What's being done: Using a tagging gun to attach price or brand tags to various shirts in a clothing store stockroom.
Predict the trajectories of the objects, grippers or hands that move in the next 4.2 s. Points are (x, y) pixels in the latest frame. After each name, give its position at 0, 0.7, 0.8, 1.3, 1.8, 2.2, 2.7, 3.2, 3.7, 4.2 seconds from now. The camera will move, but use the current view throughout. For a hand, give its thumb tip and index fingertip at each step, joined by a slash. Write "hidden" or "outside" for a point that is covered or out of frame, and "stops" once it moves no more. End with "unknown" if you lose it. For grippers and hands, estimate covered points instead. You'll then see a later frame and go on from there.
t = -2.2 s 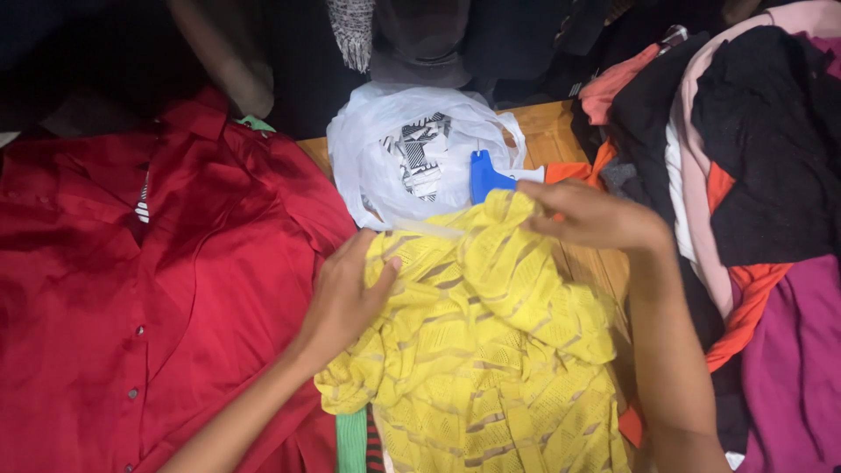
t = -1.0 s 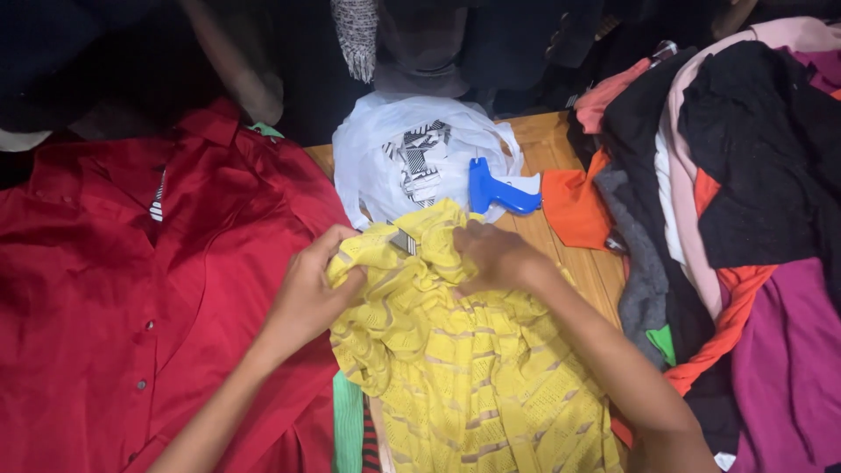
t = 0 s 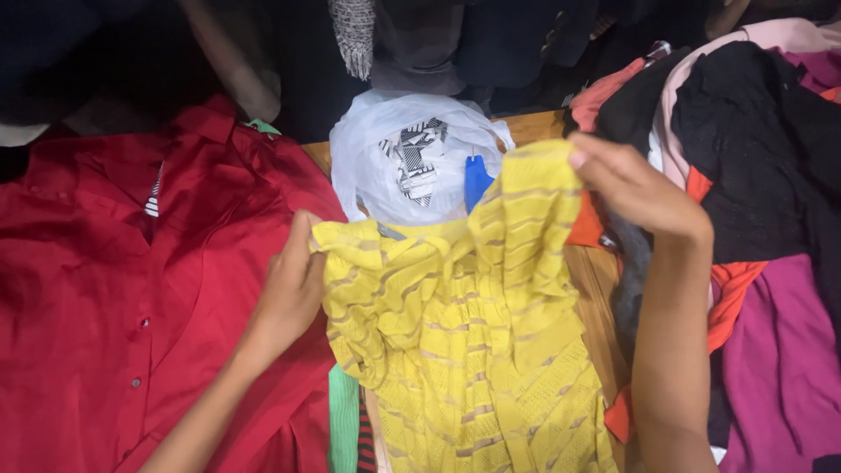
yellow striped knit cardigan: (470, 335) (487, 419) (487, 419) (490, 422) (474, 431) outside outside outside outside (50, 425)
left hand: (317, 255)/(316, 252) (383, 346)/(377, 347) (387, 355)/(389, 346) (428, 415)/(408, 359) (433, 436)/(405, 350) outside/(322, 420) outside outside outside outside
right hand: (571, 155)/(573, 178) (561, 270)/(567, 286) (560, 283)/(554, 289) (537, 402)/(537, 323) (506, 404)/(522, 315) (480, 448)/(473, 318) outside/(218, 452) (230, 440)/(263, 366) (242, 374)/(280, 321) (247, 205)/(268, 197)

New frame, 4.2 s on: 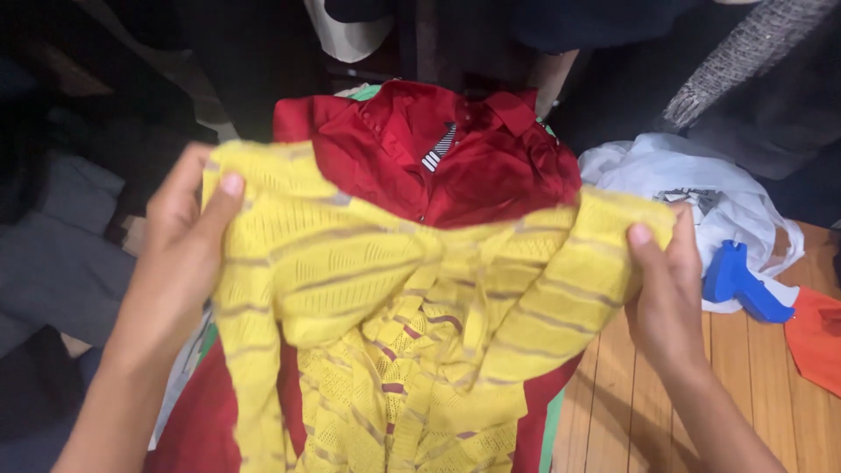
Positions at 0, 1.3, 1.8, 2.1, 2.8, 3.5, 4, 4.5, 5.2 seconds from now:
yellow striped knit cardigan: (414, 342) (441, 267) (446, 278) (445, 276) (446, 268) (445, 272) (437, 294) (426, 329) (428, 307)
left hand: (239, 172)/(250, 186) (367, 69)/(353, 52) (361, 85)/(376, 81) (409, 116)/(389, 107) (368, 28)/(372, 33) (400, 95)/(403, 90) (353, 208)/(339, 180) (307, 325)/(293, 294) (322, 319)/(323, 289)
right hand: (636, 225)/(640, 222) (565, 110)/(547, 120) (557, 134)/(540, 121) (516, 123)/(549, 109) (541, 102)/(554, 78) (514, 139)/(526, 108) (490, 222)/(482, 194) (407, 307)/(392, 288) (348, 230)/(314, 227)

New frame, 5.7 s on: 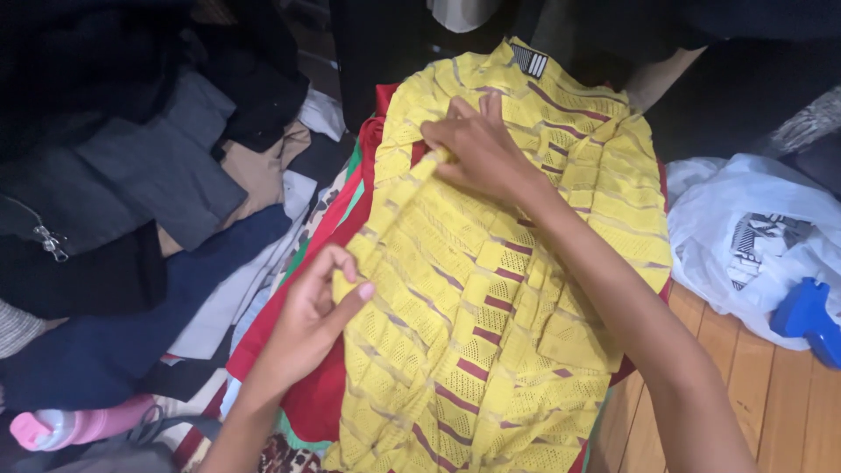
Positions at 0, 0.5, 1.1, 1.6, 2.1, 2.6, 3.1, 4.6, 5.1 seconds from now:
yellow striped knit cardigan: (506, 269) (496, 273) (488, 265) (480, 277) (480, 275) (479, 284) (470, 290) (471, 285) (467, 275)
left hand: (361, 285)/(346, 277) (326, 306)/(308, 299) (303, 292)/(307, 280) (467, 374)/(466, 357) (507, 396)/(482, 405) (463, 380)/(452, 389) (442, 443)/(459, 413) (457, 147)/(462, 124) (421, 136)/(409, 103)
right hand: (445, 162)/(431, 158) (435, 129)/(430, 118) (432, 125)/(426, 118) (478, 190)/(475, 194) (558, 227)/(547, 231) (548, 192)/(545, 207) (536, 177)/(529, 183) (603, 222)/(612, 196) (576, 216)/(596, 184)

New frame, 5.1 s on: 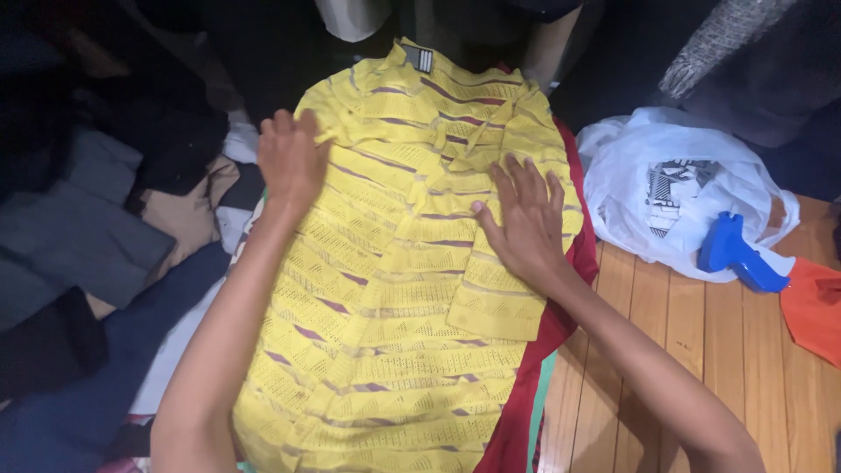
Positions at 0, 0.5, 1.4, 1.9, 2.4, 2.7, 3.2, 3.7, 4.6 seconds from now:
yellow striped knit cardigan: (401, 276) (390, 272) (492, 185) stops
left hand: (331, 150)/(310, 120) (309, 145)/(307, 129) (561, 296)/(554, 242) (782, 369)/(799, 319) outside outside outside outside outside
right hand: (474, 201)/(493, 166) (497, 214)/(513, 174) (601, 308)/(616, 255) (809, 356)/outside outside outside outside outside outside

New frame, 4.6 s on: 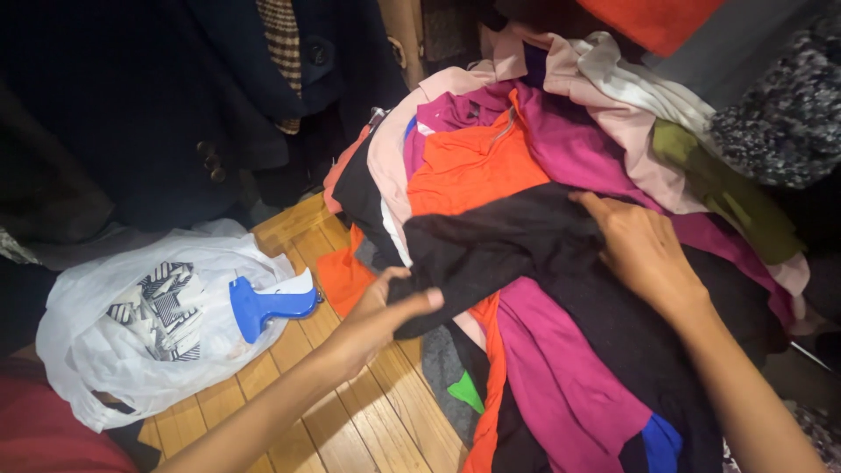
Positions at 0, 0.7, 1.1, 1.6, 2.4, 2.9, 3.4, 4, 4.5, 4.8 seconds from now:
black shirt: (591, 282) (579, 313) (520, 380) outside outside outside outside outside outside outside
left hand: (439, 297)/(420, 277) (384, 378)/(399, 348) (302, 430)/(324, 388) outside/(119, 472) outside outside outside/(224, 456) (215, 461)/(199, 465) (203, 460)/(193, 447) (199, 460)/(195, 452)
right hand: (605, 246)/(575, 195) (583, 290)/(561, 263) (534, 337)/(508, 306) (314, 413)/(340, 419) (295, 413)/(288, 397) (340, 381)/(327, 345) (234, 462)/(238, 438) (242, 432)/(246, 426) (232, 438)/(229, 423) (238, 446)/(239, 423)

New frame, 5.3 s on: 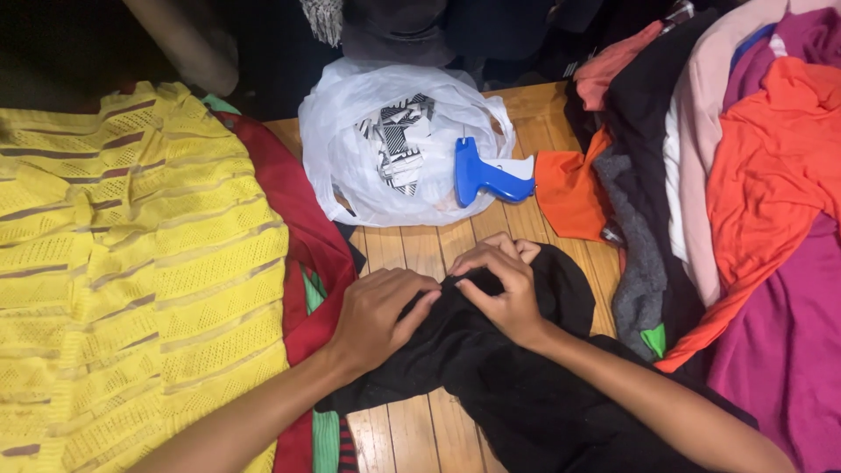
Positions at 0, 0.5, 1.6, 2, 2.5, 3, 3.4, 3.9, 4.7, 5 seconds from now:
left hand: (437, 295)/(439, 293) (439, 299)/(438, 293) (432, 291)/(431, 293) (435, 292)/(433, 294) (433, 290)/(427, 284) (411, 263)/(407, 265) (412, 263)/(405, 264) (409, 263)/(401, 268) (405, 257)/(401, 255) (405, 260)/(400, 259)
right hand: (451, 278)/(456, 274) (445, 287)/(446, 288) (442, 289)/(441, 288) (439, 288)/(444, 289) (449, 243)/(454, 244) (413, 181)/(416, 181) (394, 157)/(385, 142) stops

